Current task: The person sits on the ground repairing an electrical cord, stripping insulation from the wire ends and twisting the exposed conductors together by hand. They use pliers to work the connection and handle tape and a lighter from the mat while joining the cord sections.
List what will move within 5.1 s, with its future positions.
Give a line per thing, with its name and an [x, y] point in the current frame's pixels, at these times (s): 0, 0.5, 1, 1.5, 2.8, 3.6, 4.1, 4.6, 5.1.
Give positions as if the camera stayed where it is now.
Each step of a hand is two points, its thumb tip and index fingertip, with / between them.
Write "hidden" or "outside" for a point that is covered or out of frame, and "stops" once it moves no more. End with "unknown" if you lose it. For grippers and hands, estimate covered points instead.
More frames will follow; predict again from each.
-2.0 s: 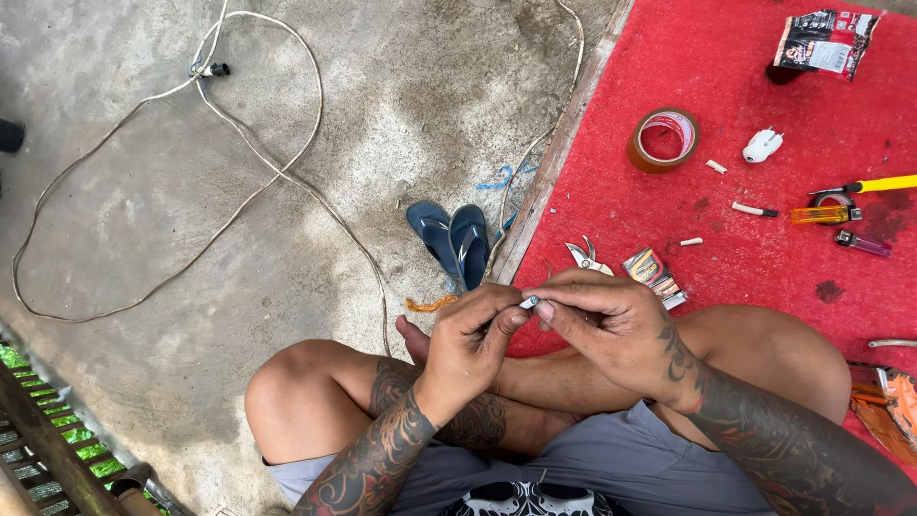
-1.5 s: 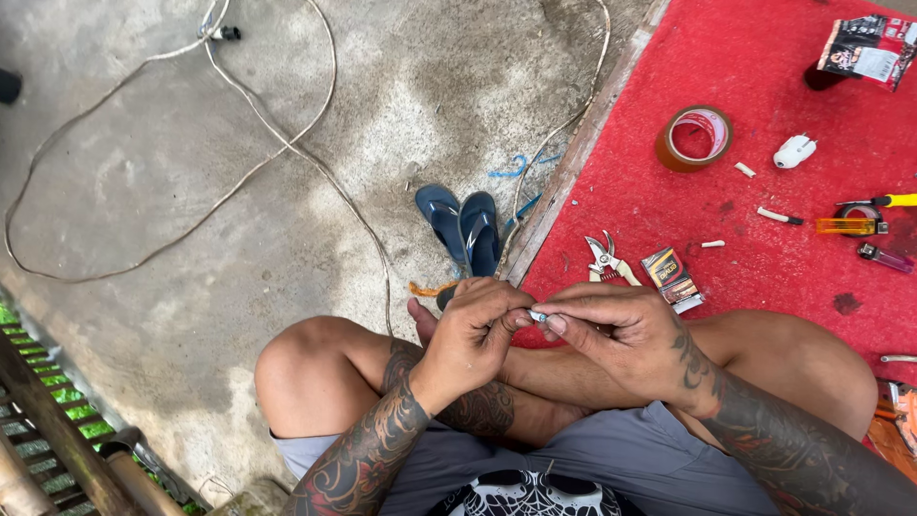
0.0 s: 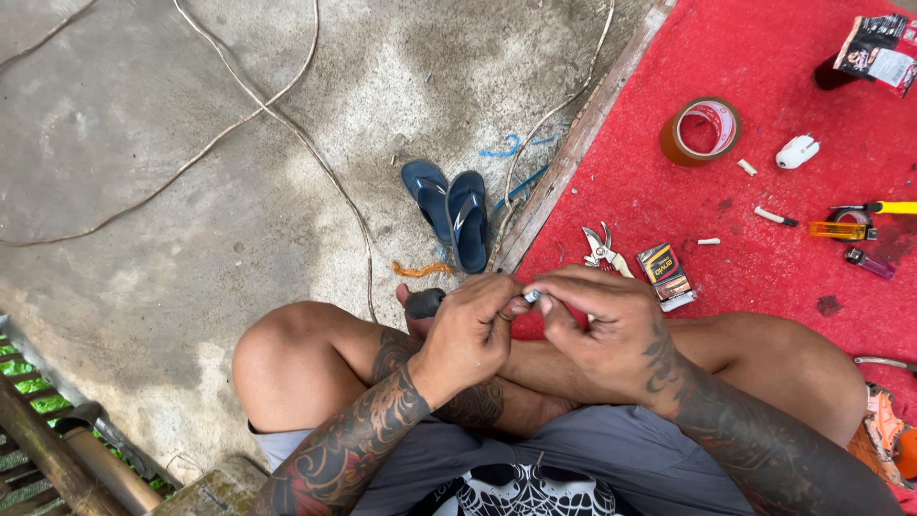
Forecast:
short white cord with black plug: [527, 297] [443, 248] [435, 252] [440, 245] [438, 249] [438, 264] [440, 263] [433, 247] [450, 238]
left hand: [514, 302]/[520, 301] [441, 248]/[447, 254] [427, 255]/[434, 252] [429, 252]/[440, 245] [439, 253]/[434, 261] [437, 265]/[440, 276] [425, 249]/[444, 274] [419, 233]/[439, 255] [448, 247]/[455, 244]
right hand: [548, 309]/[532, 286] [454, 257]/[441, 241] [446, 252]/[438, 239] [459, 245]/[449, 234] [447, 257]/[434, 238] [449, 269]/[433, 255] [458, 250]/[444, 254] [454, 238]/[445, 216] [463, 240]/[456, 229]

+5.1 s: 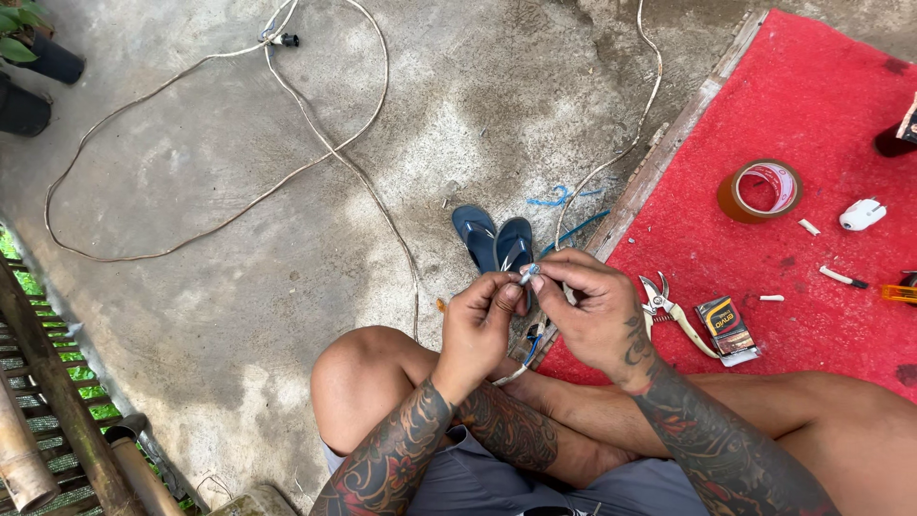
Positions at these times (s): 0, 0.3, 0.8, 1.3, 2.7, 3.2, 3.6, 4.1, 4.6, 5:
short white cord with black plug: [523, 280] [517, 282] [521, 282] [512, 299] [521, 285] [526, 287] [530, 297] [518, 280] [526, 295] [520, 286]
left hand: [518, 288]/[524, 286] [511, 288]/[520, 293] [516, 295]/[526, 297] [507, 288]/[521, 297] [518, 293]/[512, 291] [525, 296]/[516, 296] [524, 303]/[520, 305] [516, 290]/[516, 301] [522, 298]/[519, 312] [512, 293]/[518, 311]
right hand: [538, 282]/[531, 271] [531, 289]/[521, 277] stops

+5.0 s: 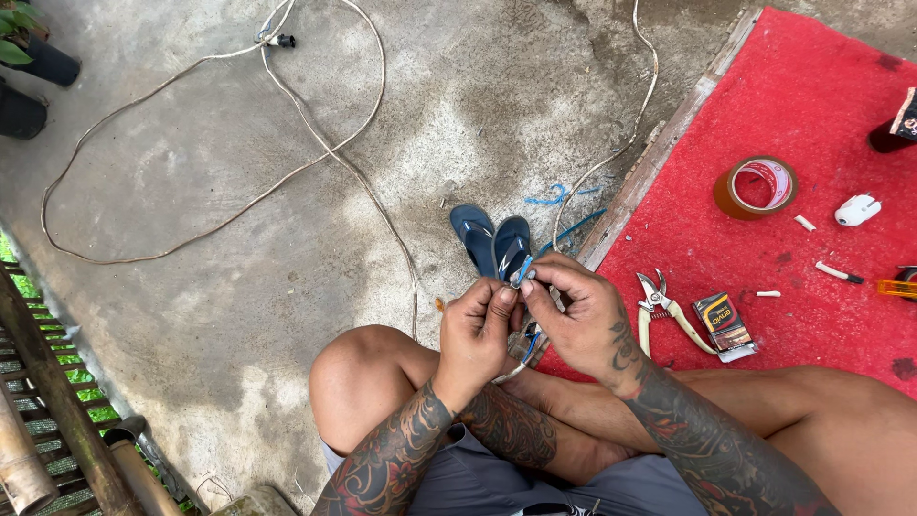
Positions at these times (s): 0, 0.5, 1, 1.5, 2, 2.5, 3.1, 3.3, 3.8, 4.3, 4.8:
short white cord with black plug: [516, 284] [512, 315] [526, 327] [595, 348] [597, 340] [596, 343] [598, 365] [583, 340] [575, 350] [612, 324] [627, 317]
long white electrical cord: [575, 186] [575, 186] [575, 186] [575, 186] [575, 186] [575, 186] [575, 186] [575, 186] [575, 186] [556, 268] [563, 226]
left hand: [509, 291]/[515, 309] [506, 289]/[519, 318] [527, 287]/[535, 270] [597, 312]/[605, 300] [592, 303]/[593, 301] [574, 290]/[578, 297] [570, 293]/[577, 297] [581, 302]/[578, 295] [570, 306]/[577, 310] [528, 361]/[521, 346] [520, 313]/[525, 305]
right hand: [527, 287]/[522, 280] [531, 283]/[522, 277] [606, 250]/[602, 187] [625, 308]/[615, 272] [602, 284]/[601, 282] [598, 278]/[590, 280] [597, 294]/[594, 294] [607, 290]/[604, 291] [595, 303]/[598, 298] [632, 264]/[635, 268] [536, 306]/[520, 292]

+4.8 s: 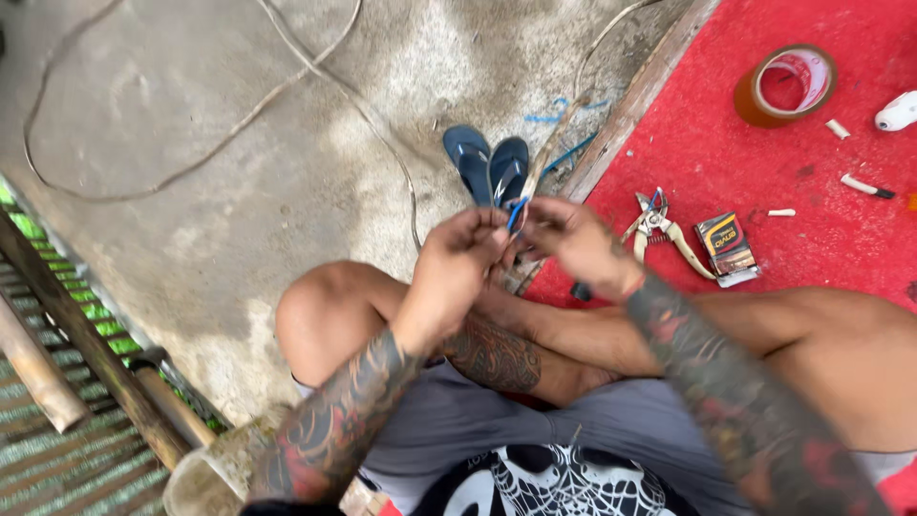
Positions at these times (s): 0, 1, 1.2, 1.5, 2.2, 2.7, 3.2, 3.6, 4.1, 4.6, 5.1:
long white electrical cord: [555, 135] [537, 140] [527, 130] [555, 136] [566, 140] [571, 143] [570, 141] [571, 144] [579, 144] [576, 151] [572, 158]
left hand: [503, 234]/[510, 226] [501, 256]/[504, 246] [501, 244]/[504, 237] [511, 254]/[515, 247] [524, 258]/[525, 253] [513, 267]/[506, 256] [507, 269]/[504, 246] [509, 270]/[506, 253] [508, 261]/[510, 239] [501, 264]/[505, 256] [507, 268]/[505, 258]
right hand: [523, 227]/[508, 213] [530, 255]/[518, 254] [527, 274]/[520, 265] [537, 245]/[534, 229] [539, 253]/[528, 245] [523, 275]/[510, 267] [535, 262]/[540, 243] [530, 263]/[539, 241] stops

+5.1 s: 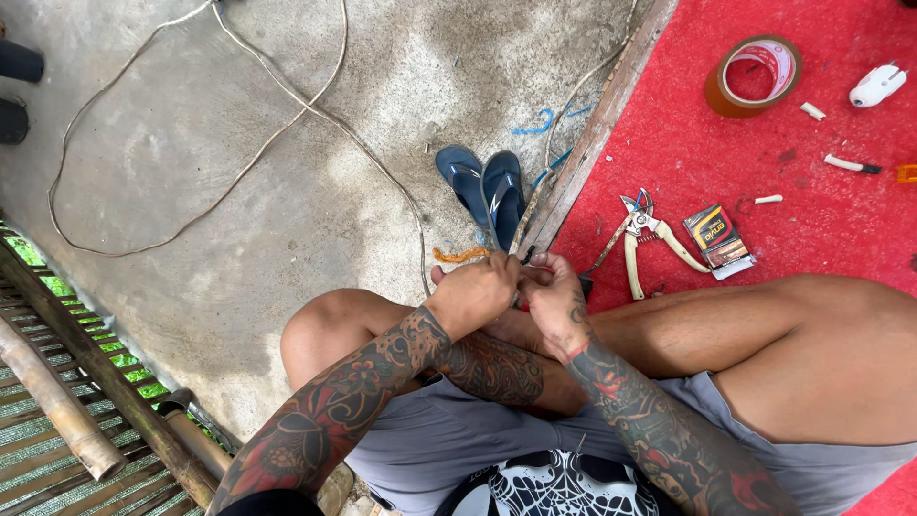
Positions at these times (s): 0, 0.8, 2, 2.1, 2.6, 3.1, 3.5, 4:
long white electrical cord: [546, 172] [550, 184] [575, 196] [573, 196] [562, 198] [569, 199] [561, 199] [553, 185]
left hand: [501, 283]/[498, 273] [516, 265]/[552, 271] [583, 316]/[586, 296] [581, 317]/[582, 295] [583, 311]/[579, 302] [584, 315]/[584, 292] [560, 307]/[560, 299] [518, 313]/[515, 301]
right hand: [519, 276]/[531, 258] [735, 290]/[773, 284] [588, 296]/[609, 255] [588, 297]/[613, 254] [591, 294]/[607, 264] [590, 324]/[600, 299] [584, 306]/[586, 303] [533, 282]/[521, 271]

